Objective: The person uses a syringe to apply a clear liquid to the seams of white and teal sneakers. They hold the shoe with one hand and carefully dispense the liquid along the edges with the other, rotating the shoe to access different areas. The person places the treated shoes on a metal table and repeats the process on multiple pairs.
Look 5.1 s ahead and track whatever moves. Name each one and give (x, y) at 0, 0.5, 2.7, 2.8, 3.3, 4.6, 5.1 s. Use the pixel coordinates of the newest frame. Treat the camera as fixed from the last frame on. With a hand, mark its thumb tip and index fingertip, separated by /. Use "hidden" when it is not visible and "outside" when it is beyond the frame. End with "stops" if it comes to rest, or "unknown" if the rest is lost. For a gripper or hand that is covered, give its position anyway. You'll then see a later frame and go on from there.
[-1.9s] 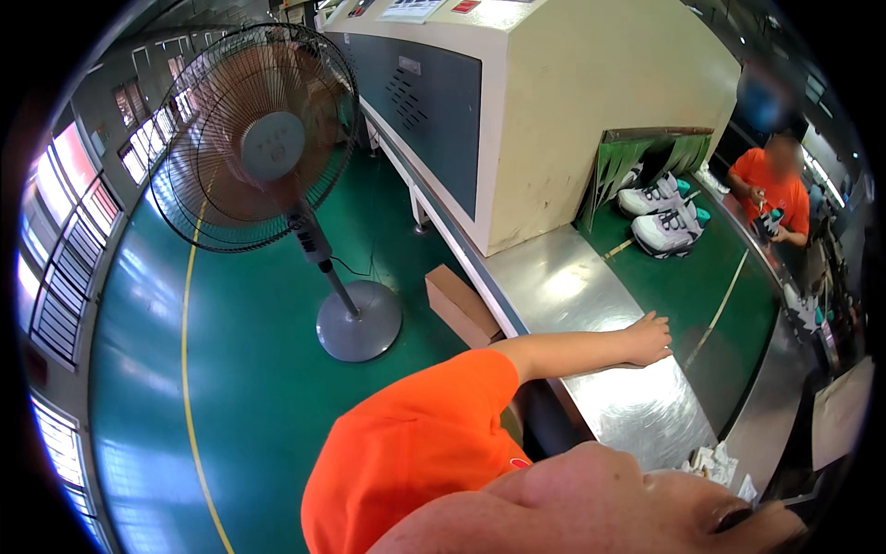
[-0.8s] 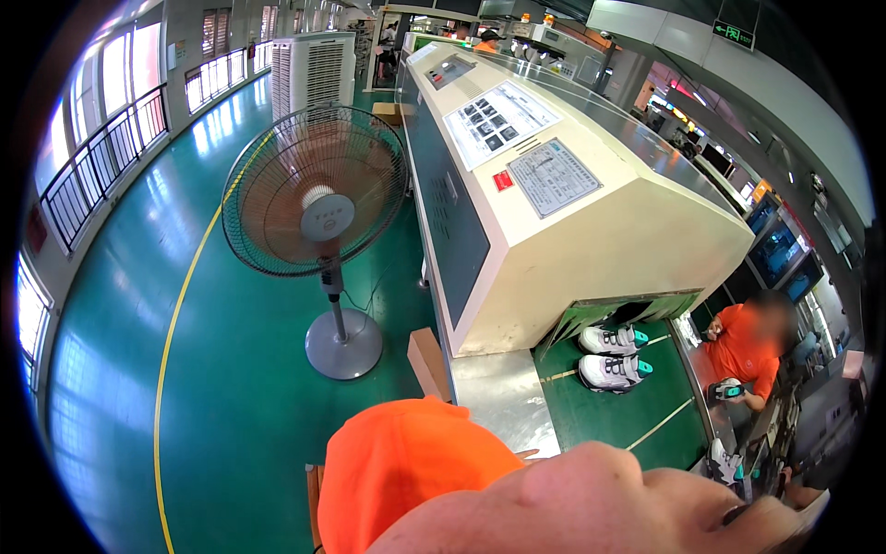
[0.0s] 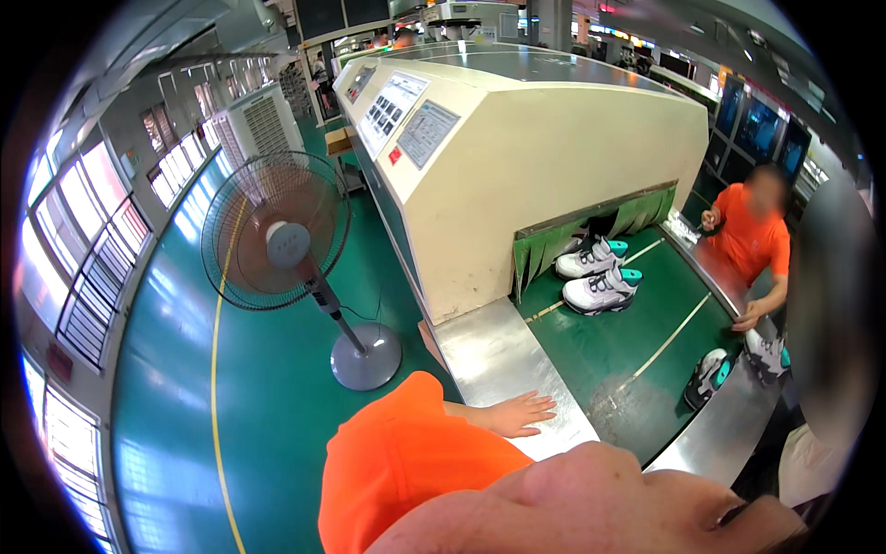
syringe with teal tip: hidden hidden (577, 536) (576, 533) (597, 522) (563, 443) (564, 446)
white and teal sneaker: (707, 378) (707, 378) (545, 441) (543, 441) (540, 450) (534, 424) (533, 422)
left hand: (537, 432)/(554, 414) (559, 419)/(568, 412) (541, 420)/(548, 429) (550, 423)/(559, 433) (520, 437)/(531, 447) (512, 444)/(516, 448) (512, 444)/(515, 448)
right hand: (607, 479)/(621, 472) outside/(619, 551) (555, 527)/(579, 531) (555, 526)/(579, 530) (574, 516)/(600, 521) (572, 473)/(566, 453) (581, 480)/(575, 462)

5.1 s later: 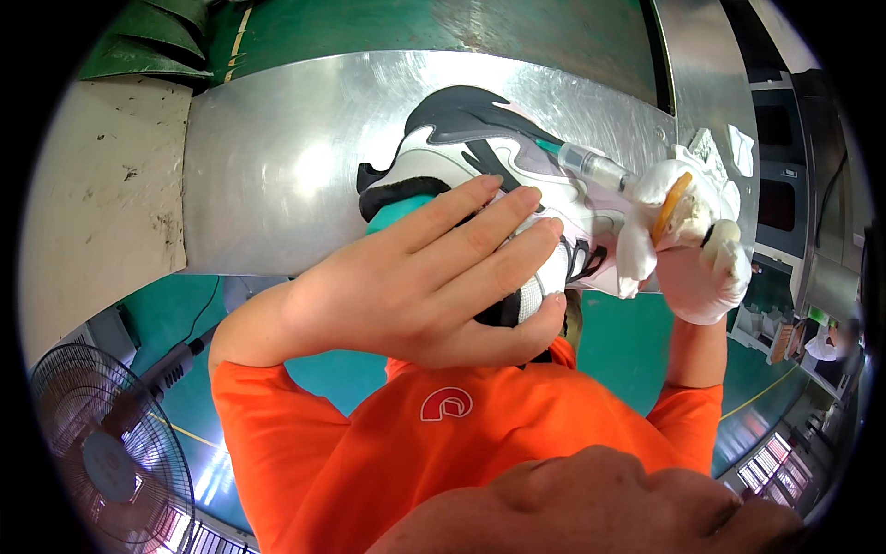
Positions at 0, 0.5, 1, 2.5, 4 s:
syringe with teal tip: (604, 170) (623, 180) (643, 195) (667, 257) (681, 310)
white and teal sneaker: (491, 191) (514, 193) (532, 203) (546, 230) hidden
left hand: (513, 282)/(535, 293) (511, 278)/(532, 292) (508, 274)/(539, 283) (503, 327)/(537, 320) unknown
right hand: (733, 244)/(656, 186) (745, 246)/(693, 199) (742, 258)/(701, 186) (721, 315)/(665, 269) (705, 376)/(667, 312)

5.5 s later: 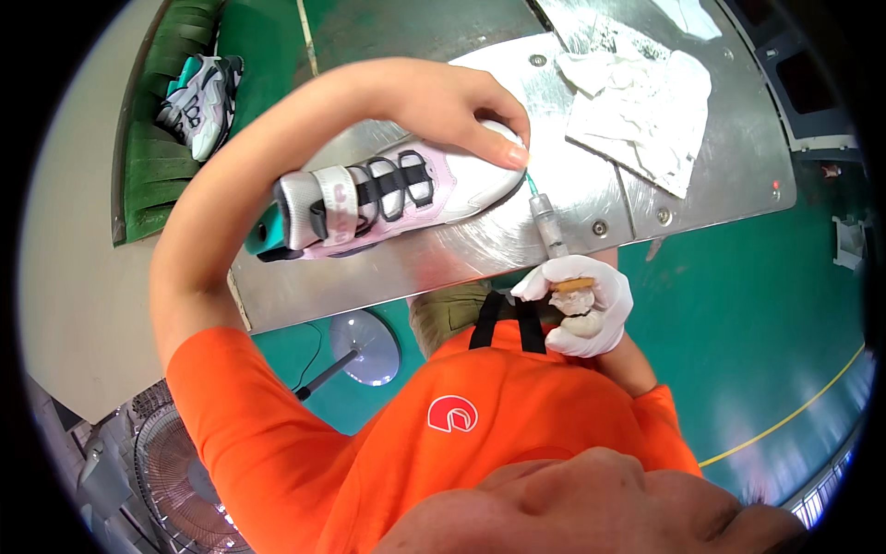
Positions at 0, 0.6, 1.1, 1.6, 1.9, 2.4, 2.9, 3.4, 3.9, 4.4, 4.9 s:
syringe with teal tip: (550, 230) (315, 199) (305, 185) outside (604, 60) (390, 78) (317, 138) (314, 144) (313, 143) (362, 75) (632, 124)
white and teal sneaker: (395, 191) (309, 186) (316, 185) (407, 156) (442, 185) (375, 243) (381, 243) (379, 239) (377, 243) (373, 235) (231, 92)
left hand: (516, 164)/(518, 145) (158, 180)/(212, 94) (155, 151)/(198, 88) (290, 104)/(307, 27) (364, 289)/(330, 227) (312, 321)/(316, 307) (320, 314)/(317, 311) (320, 314)/(315, 309) (316, 319)/(312, 309) (316, 311)/(314, 290) (202, 106)/(183, 97)
right hand: (539, 339)/(542, 275) (426, 369)/(348, 264) (398, 316)/(335, 197) outside (621, 84)/(606, 52) (421, 165)/(395, 95) (393, 170)/(328, 180) (385, 172)/(336, 187) (386, 172)/(337, 189) (409, 153)/(369, 116) (580, 177)/(619, 132)

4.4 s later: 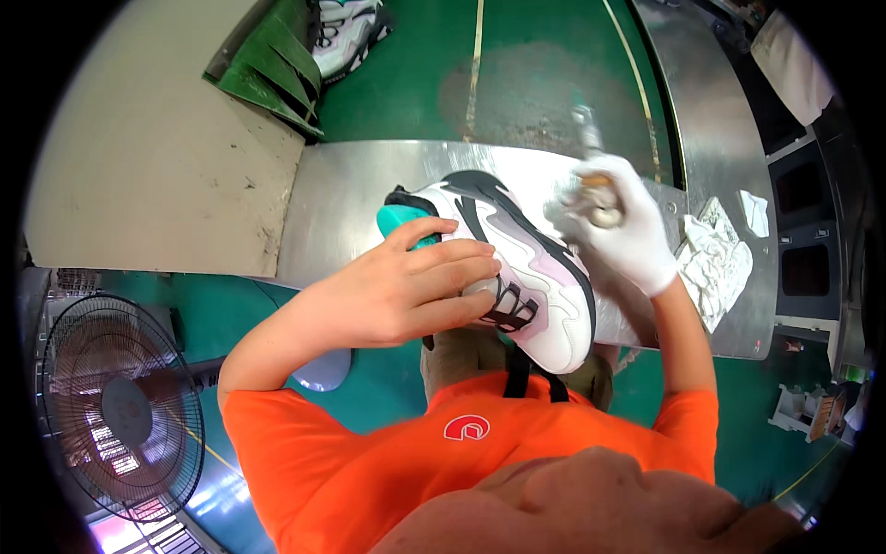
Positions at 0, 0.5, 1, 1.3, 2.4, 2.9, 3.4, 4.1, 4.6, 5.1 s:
syringe with teal tip: (591, 145) (699, 275) (692, 281) (697, 282) (697, 271) (694, 271) (698, 275) (658, 296) (674, 298) (673, 302)
white and teal sneaker: (501, 263) (384, 36) (412, 42) (429, 31) (393, 22) stops
white and teal sneaker: hidden outside outside outside (610, 57) (743, 226) (543, 282) (547, 263) (578, 270) (582, 268)
left hand: (452, 306)/(481, 287) (375, 31)/(361, 7) (394, 37)/(408, 13) (397, 18)/(420, 14) (605, 26)/outside (573, 175)/(617, 150) (487, 317)/(507, 324) (489, 321)/(502, 325) (494, 320)/(515, 322) (513, 339)/(532, 329)
right hand: (581, 221)/(578, 178) (653, 294)/(690, 276) (653, 303)/(685, 285) (655, 298)/(688, 282) (649, 287)/(676, 270) (658, 290)/(685, 269) (680, 306)/(690, 276) (737, 368)/(677, 306) (732, 360)/(678, 310) (728, 369)/(681, 317)

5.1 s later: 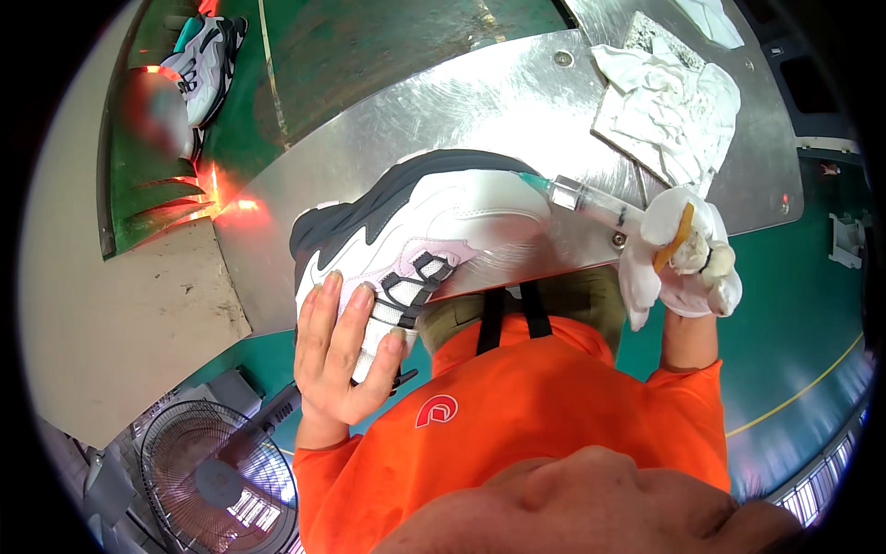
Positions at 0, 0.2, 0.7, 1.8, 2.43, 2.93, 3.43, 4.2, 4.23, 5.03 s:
syringe with teal tip: (598, 206) (600, 211) (605, 230) (596, 258) (569, 203) (552, 212) (588, 215) (279, 137) (278, 133) (352, 129)
white and teal sneaker: (408, 235) (409, 233) (411, 232) (411, 235) (414, 181) (411, 156) (374, 194) (296, 211) (295, 206) (343, 190)
left hand: (399, 331)/(395, 325) (397, 328)/(392, 322) (398, 329)/(393, 321) (397, 324)/(402, 320) (356, 266)/(341, 191) (347, 128)/(395, 65) (494, 145)/(501, 106) (184, 157)/(209, 98) (185, 154)/(210, 100) (227, 135)/(268, 115)
right hand: (722, 300)/(628, 218) (713, 307)/(631, 231) (704, 326)/(627, 252) (607, 386)/(598, 301) (556, 331)/(563, 250) (532, 326)/(541, 255) (602, 348)/(592, 259) (438, 258)/(324, 155) (431, 245)/(325, 147) (415, 137)/(403, 124)

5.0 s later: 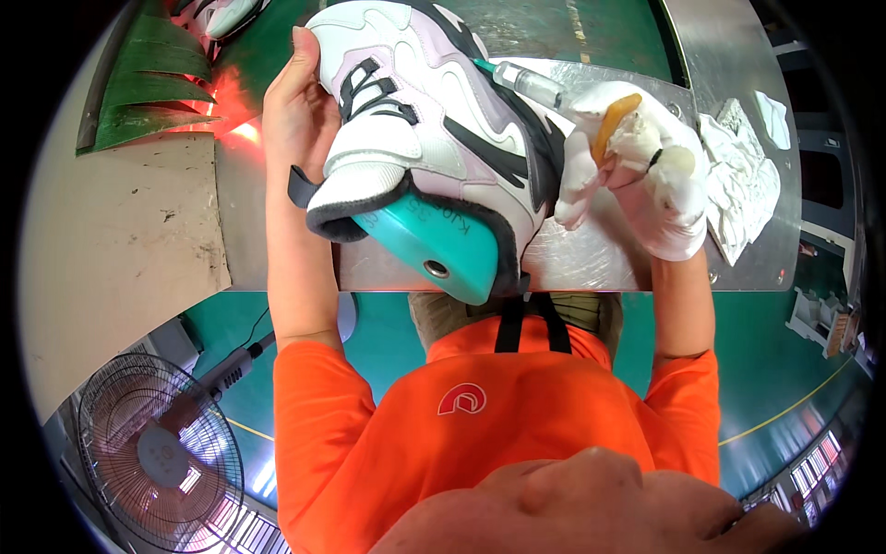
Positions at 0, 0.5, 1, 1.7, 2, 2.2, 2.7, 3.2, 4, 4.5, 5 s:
syringe with teal tip: (537, 89) (559, 113) (571, 122) (729, 211) (697, 227) (718, 210) (718, 218) (722, 216) (710, 205) (720, 194) (724, 213)
white and teal sneaker: (429, 145) (430, 139) (430, 134) outside outside outside outside stops
white and teal sneaker: hidden hidden hidden hidden hidden hidden hidden outside outside (598, 56) (495, 237)
left hand: (301, 31)/(358, 29) (308, 31)/(365, 33) (310, 34)/(358, 34) (227, 16)/(241, 27) (267, 13)/(267, 31) (285, 10)/(293, 16) outside unknown
right hand: (675, 156)/(560, 107) (672, 189)/(590, 130) (715, 198)/(631, 124) (683, 214)/(719, 196) (646, 253)/(682, 227) (664, 230)/(704, 208) (661, 232)/(707, 212) (665, 234)/(709, 210) (651, 226)/(695, 206) (665, 212)/(700, 188) (695, 246)/(713, 208)

